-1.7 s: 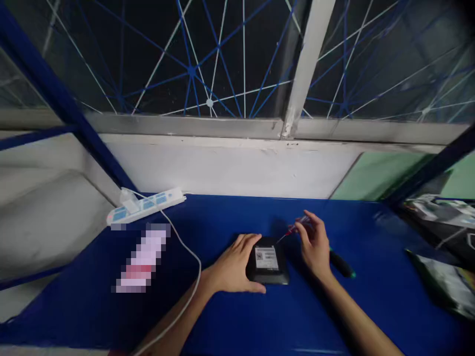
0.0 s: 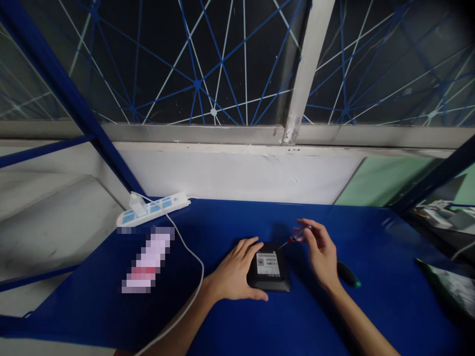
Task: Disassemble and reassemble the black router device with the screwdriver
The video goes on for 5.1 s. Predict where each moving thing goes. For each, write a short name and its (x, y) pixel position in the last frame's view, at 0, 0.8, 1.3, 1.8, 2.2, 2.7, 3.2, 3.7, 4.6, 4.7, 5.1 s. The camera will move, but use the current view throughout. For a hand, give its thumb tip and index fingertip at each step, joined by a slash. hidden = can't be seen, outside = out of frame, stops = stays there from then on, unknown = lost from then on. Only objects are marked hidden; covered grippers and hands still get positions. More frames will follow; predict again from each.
small screwdriver with red and clear handle: (293, 238) (293, 238) (293, 238) (292, 238) (292, 238) (292, 238) (292, 239) (292, 237) (292, 237) (292, 238) (292, 250)
right hand: (305, 229)/(302, 222) (305, 228)/(302, 220) (305, 229)/(302, 216) (303, 229)/(302, 217) (303, 229)/(302, 218) (301, 230)/(302, 219) (300, 230)/(301, 219) (303, 230)/(302, 219) (302, 230)/(303, 216) (300, 230)/(304, 216) (296, 235)/(299, 222)

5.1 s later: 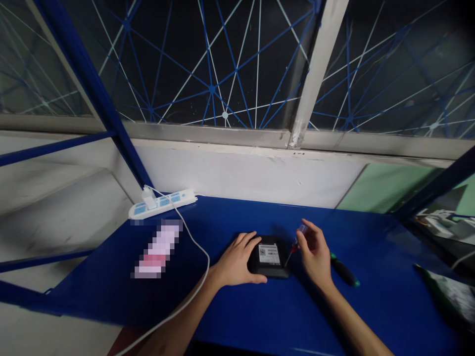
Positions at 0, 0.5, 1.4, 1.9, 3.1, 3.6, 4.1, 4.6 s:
black router cover with white label: (270, 256) (271, 256) (270, 256) (271, 251) (273, 257) (273, 256) (272, 259) (277, 267)
small screwdriver with red and clear handle: (294, 247) (293, 248) (295, 249) (293, 243) (298, 249) (298, 248) (295, 252) (286, 253)
left hand: (267, 287)/(263, 239) (267, 286)/(264, 239) (266, 282)/(263, 239) (269, 282)/(265, 234) (268, 280)/(265, 238) (268, 282)/(265, 239) (266, 283)/(264, 240) (274, 294)/(272, 247)
right hand: (298, 233)/(301, 222) (297, 235)/(299, 225) (304, 239)/(303, 225) (296, 230)/(298, 220) (302, 234)/(301, 226) (305, 235)/(300, 225) (301, 237)/(298, 221) (292, 242)/(299, 225)

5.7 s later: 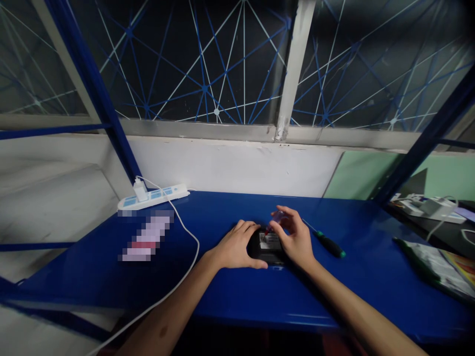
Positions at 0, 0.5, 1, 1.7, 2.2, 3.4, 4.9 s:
black router cover with white label: (269, 245) (269, 244) (269, 244) (266, 252) (267, 257) (270, 255) (272, 283)
small screwdriver with red and clear handle: (269, 228) (269, 230) (270, 229) (268, 228) (269, 231) (284, 228) (293, 241)
right hand: (272, 223)/(276, 208) (278, 218)/(277, 208) (279, 217)/(275, 209) (281, 217)/(276, 207) (278, 221)/(275, 209) (289, 208)/(290, 203) unknown

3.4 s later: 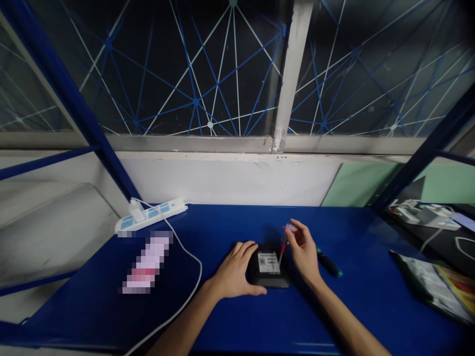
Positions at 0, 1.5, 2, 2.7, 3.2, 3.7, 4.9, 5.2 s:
black router cover with white label: (270, 266) (273, 294) (273, 294) (270, 273) (262, 263) (263, 260) stops
small screwdriver with red and clear handle: (284, 248) (292, 257) stops
screwdriver with green and black handle: (326, 261) (326, 261) (326, 261) hidden hidden (331, 227) (301, 237) (299, 242)

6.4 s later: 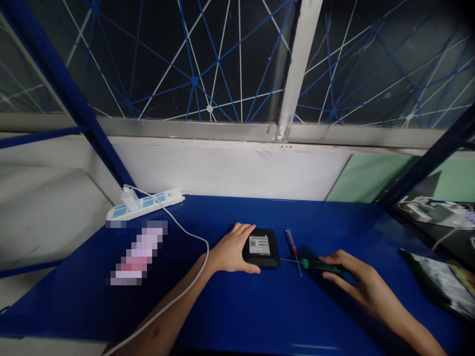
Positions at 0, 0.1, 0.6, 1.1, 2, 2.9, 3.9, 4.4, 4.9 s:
black router cover with white label: (260, 248) (260, 248) (261, 248) (261, 248) (261, 249) (264, 259) (263, 255) (263, 252) (274, 233)
screwdriver with green and black handle: (318, 266) (316, 264) (313, 259) (324, 242) stops
left hand: (258, 276)/(258, 227) (259, 276)/(258, 227) (259, 277)/(260, 227) (261, 279)/(258, 225) (256, 277)/(257, 226) (259, 290)/(262, 232) (254, 284)/(259, 229) (253, 286)/(255, 224) (229, 266)/(231, 216)
right hand: (326, 276)/(320, 265) (324, 273)/(317, 261) (321, 268)/(311, 256) (326, 246)/(331, 244) (271, 277)/(263, 228) (264, 272)/(266, 235) (274, 283)/(269, 224) (273, 280)/(269, 223) (284, 253)/(285, 211)

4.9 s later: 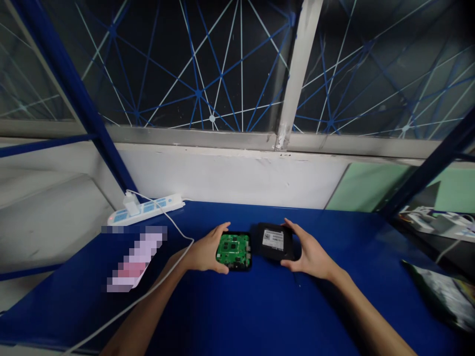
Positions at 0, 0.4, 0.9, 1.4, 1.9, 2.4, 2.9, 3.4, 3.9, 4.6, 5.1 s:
black router cover with white label: (272, 241) (271, 244) (271, 245) (270, 251) (273, 252) (268, 245) (266, 241) (265, 245) (255, 223) (265, 276) (266, 264)
black router base with green circuit board: (234, 250) (225, 251) (221, 251) (212, 250) stops
small screwdriver with red and clear handle: (293, 264) (293, 264) (293, 264) (293, 264) (293, 264) (293, 264) (293, 264) (293, 264) (293, 264) (293, 264) (301, 232)
left hand: (227, 274)/(230, 223) (235, 272)/(231, 225) (240, 277)/(243, 233) (264, 283)/(268, 232) (266, 281)/(279, 227) (269, 272)/(262, 223) (260, 265)/(255, 213) (255, 270)/(259, 217) (252, 244)/(241, 203) (257, 313)/(258, 250) (266, 296)/(261, 240)
right hand: (282, 262)/(284, 219) (282, 264)/(282, 220) (282, 267)/(282, 220) (278, 277)/(276, 224) (275, 288)/(284, 219) (267, 278)/(276, 221) (269, 268)/(277, 220) (271, 270)/(275, 220) (283, 240)/(287, 231) (288, 240)/(286, 229) (290, 232)/(296, 218)

